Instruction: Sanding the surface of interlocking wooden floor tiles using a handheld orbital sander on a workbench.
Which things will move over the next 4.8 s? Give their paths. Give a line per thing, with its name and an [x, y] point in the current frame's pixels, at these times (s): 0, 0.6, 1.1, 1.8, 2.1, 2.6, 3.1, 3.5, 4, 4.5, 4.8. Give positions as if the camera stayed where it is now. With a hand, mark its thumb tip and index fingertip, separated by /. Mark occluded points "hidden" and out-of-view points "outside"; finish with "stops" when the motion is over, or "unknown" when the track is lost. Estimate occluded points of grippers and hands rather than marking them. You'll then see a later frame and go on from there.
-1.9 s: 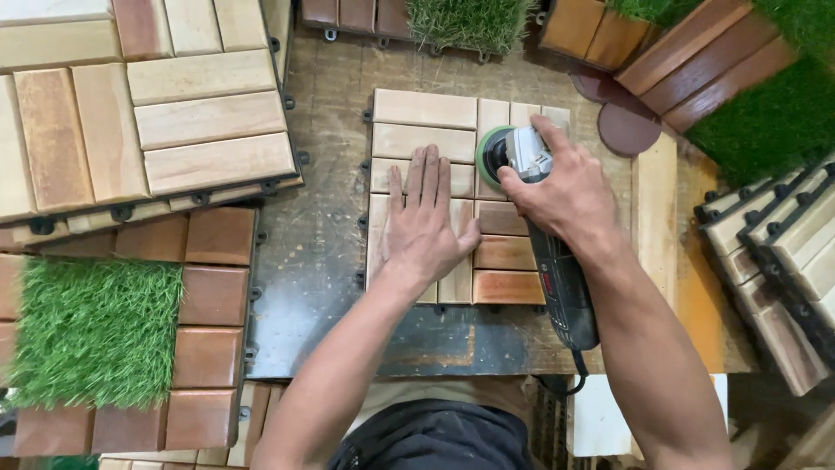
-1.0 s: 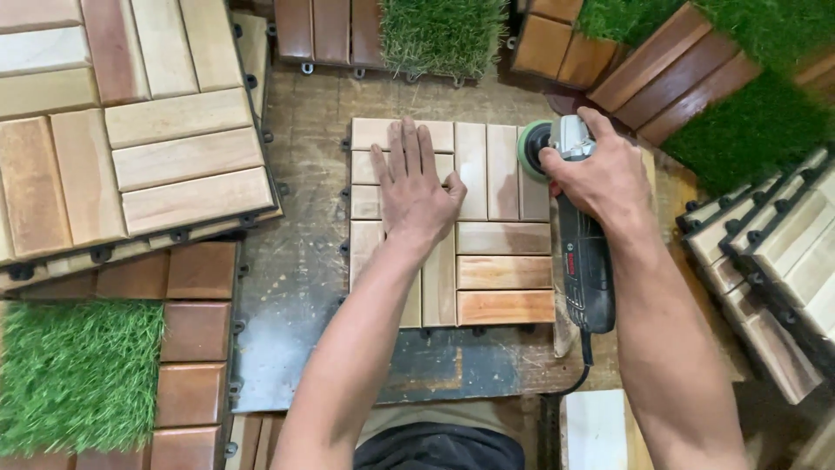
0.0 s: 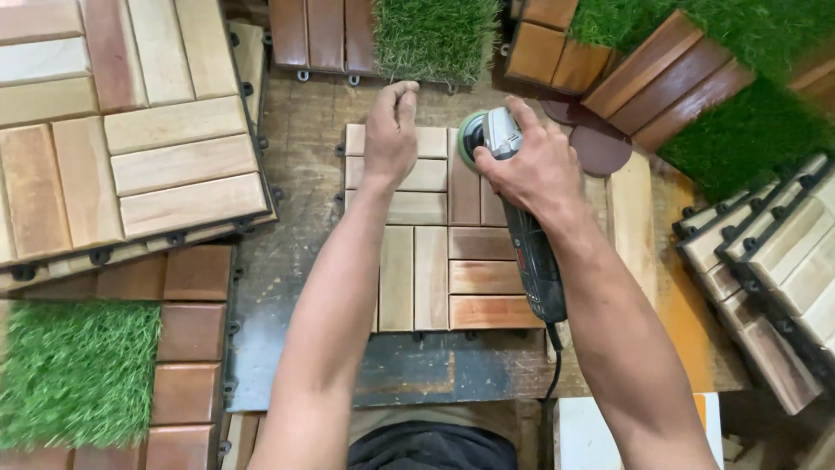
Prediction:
corded sander with green pad: [518, 209] [499, 259] [503, 313] [543, 367] [576, 338] [574, 305] [566, 294] [518, 269] [554, 205] [501, 201] [468, 202]
left hand: [408, 93]/[414, 85] [405, 100]/[410, 85] [425, 138]/[427, 122] [443, 212]/[415, 164] [447, 298]/[432, 233] [448, 244]/[436, 198] [444, 175]/[424, 140] [418, 187]/[399, 154] [403, 199]/[368, 160] [397, 200]/[365, 163] [382, 212]/[343, 180]
right hand: [479, 149]/[513, 98] [450, 214]/[474, 157] [453, 280]/[472, 213] [498, 338]/[519, 274] [533, 295]/[557, 237] [535, 250]/[569, 198] [528, 240]/[562, 190] [471, 218]/[503, 163] [526, 144]/[559, 98] [461, 142]/[499, 89] [416, 149]/[449, 98]

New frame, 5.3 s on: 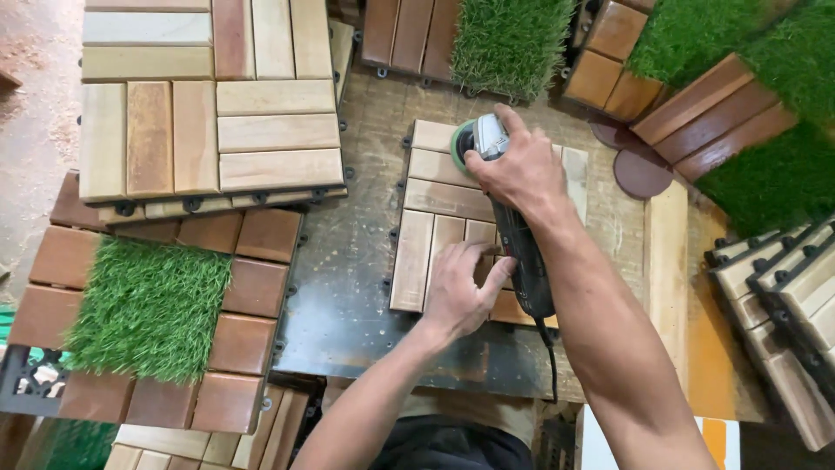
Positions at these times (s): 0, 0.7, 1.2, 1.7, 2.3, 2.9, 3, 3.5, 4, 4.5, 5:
corded sander with green pad: [509, 209] [553, 203] [566, 206] [522, 197] [492, 189] [492, 195] [508, 199] [533, 194] [568, 211] [543, 198] [514, 195]
left hand: [514, 264]/[498, 252] [572, 271]/[540, 252] [573, 266]/[551, 259] [554, 258]/[531, 257] [538, 374]/[529, 401] [517, 372]/[506, 391] [516, 369]/[509, 383] [527, 415]/[522, 420] [519, 352]/[518, 352] [420, 226]/[394, 192] [416, 216]/[401, 194]
right hand: [470, 156]/[498, 108] [526, 147]/[578, 112] [552, 163]/[605, 156] [490, 151]/[550, 138] [452, 147]/[506, 124] [448, 154]/[504, 130] [465, 156]/[521, 136] [494, 153]/[553, 125] [529, 171]/[587, 149] [502, 159]/[559, 133] [471, 163]/[526, 139]

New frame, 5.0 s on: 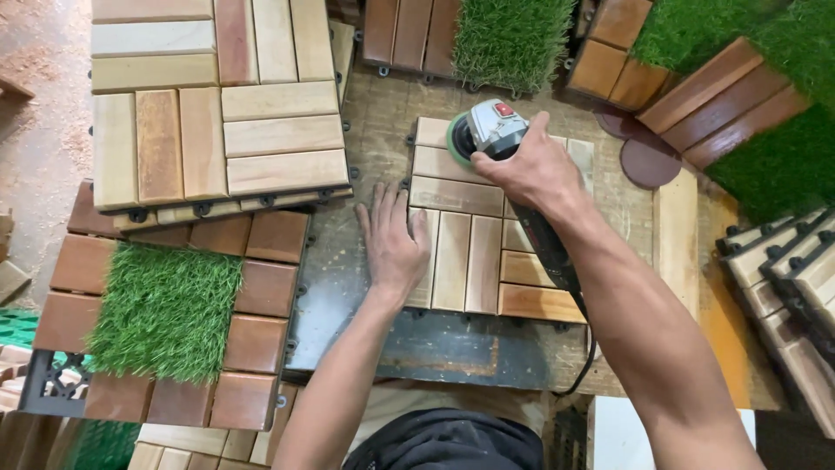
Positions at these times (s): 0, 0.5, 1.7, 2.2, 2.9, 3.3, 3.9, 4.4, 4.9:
corded sander with green pad: [519, 189] [608, 200] [637, 321] [594, 326] [531, 340] [516, 326] [486, 321] [484, 312] [478, 320]
left hand: [422, 212]/[406, 192] [424, 212]/[407, 193] [429, 203]/[411, 172] [435, 201]/[414, 165] [437, 203]/[422, 161] [434, 199]/[420, 162] [418, 187]/[418, 163] [416, 184]/[421, 162] [413, 181]/[422, 162]
right hand: [475, 159]/[530, 132] [564, 154]/[628, 147] [599, 282]/[654, 272] [550, 303]/[605, 279] [490, 339]/[534, 297] [471, 326]/[517, 284] [449, 325]/[491, 280] [442, 316]/[490, 275] [443, 328]/[485, 282]

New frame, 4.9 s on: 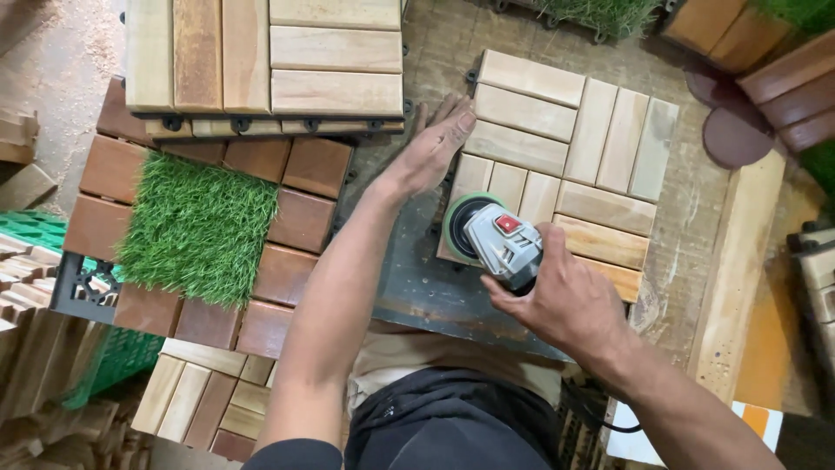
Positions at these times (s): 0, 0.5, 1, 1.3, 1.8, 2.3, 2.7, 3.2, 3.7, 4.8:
corded sander with green pad: [524, 281] [526, 283] [574, 219] [541, 259] [568, 203] [573, 279] [565, 294] [556, 292] [578, 245] [637, 266]
left hand: [468, 122]/[478, 103] [468, 116]/[475, 103] [470, 109]/[470, 92] [463, 109]/[467, 96] [465, 108]/[470, 95] [472, 127]/[472, 104] [468, 125]/[473, 104] [466, 126]/[473, 105] [468, 127]/[472, 106] [489, 136]/[471, 96]
right hand: [486, 285]/[536, 242] [487, 287]/[539, 243] [527, 192]/[588, 163] [490, 257]/[547, 212] [519, 182]/[582, 151] [523, 273]/[576, 233] [518, 287]/[570, 248] [512, 286]/[564, 250] [531, 220]/[591, 199] [599, 230]/[664, 216]

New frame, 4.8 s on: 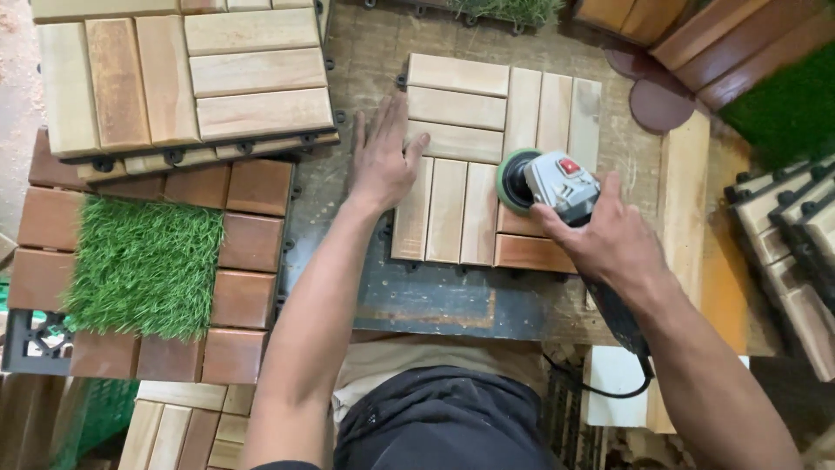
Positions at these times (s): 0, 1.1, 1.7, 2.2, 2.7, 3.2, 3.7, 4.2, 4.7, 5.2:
corded sander with green pad: [581, 238] [615, 217] [615, 299] [611, 312] [596, 316] [626, 293] [616, 216] [566, 188] [495, 176] [481, 186]
pale wooden slatted floor tile: [500, 164] [500, 164] [500, 164] [502, 167] [500, 170] [490, 222] stops
left hand: [428, 136]/[405, 100] [442, 123]/[402, 86] [469, 101]/[440, 56] [513, 85]/[493, 64] [512, 87]/[492, 65] [497, 146]/[473, 113] [474, 147]/[457, 115] [465, 269]/[428, 213] [462, 269]/[430, 219] [464, 266]/[432, 222]
right hand: [538, 209]/[600, 187] [586, 174]/[661, 153] [578, 262]/[626, 259] [581, 271]/[638, 269] [560, 286]/[617, 271] [593, 250]/[648, 250] [585, 154]/[659, 155] [527, 130]/[589, 126] [440, 121]/[508, 110] [421, 146]/[486, 125]

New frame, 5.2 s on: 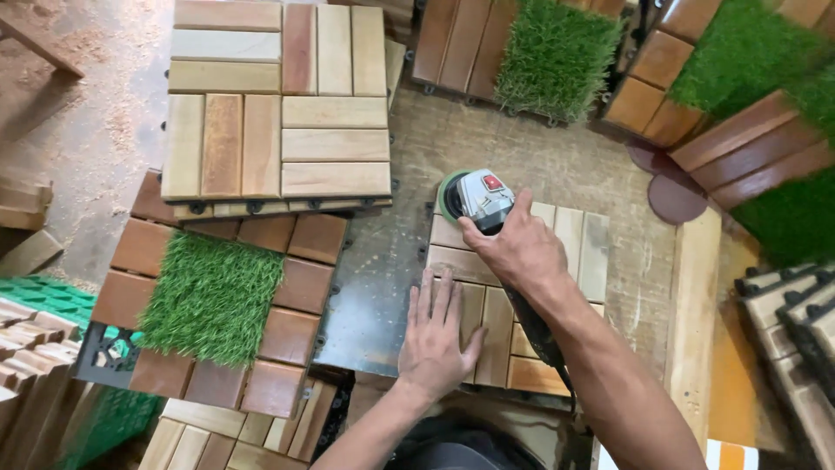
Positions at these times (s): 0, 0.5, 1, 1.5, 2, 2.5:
corded sander with green pad: [509, 258] [622, 294] [621, 337] [527, 292] [505, 297] [579, 321]
left hand: [485, 327]/[461, 284] [486, 332]/[461, 284] [473, 320]/[428, 273] [471, 317]/[424, 270] [464, 308]/[414, 272] [468, 311]/[429, 270]
right hand: [461, 220]/[517, 206] [598, 235]/[651, 245] [592, 280]/[650, 289] [487, 252]/[538, 241] [454, 272]/[507, 249] [534, 284]/[592, 267]

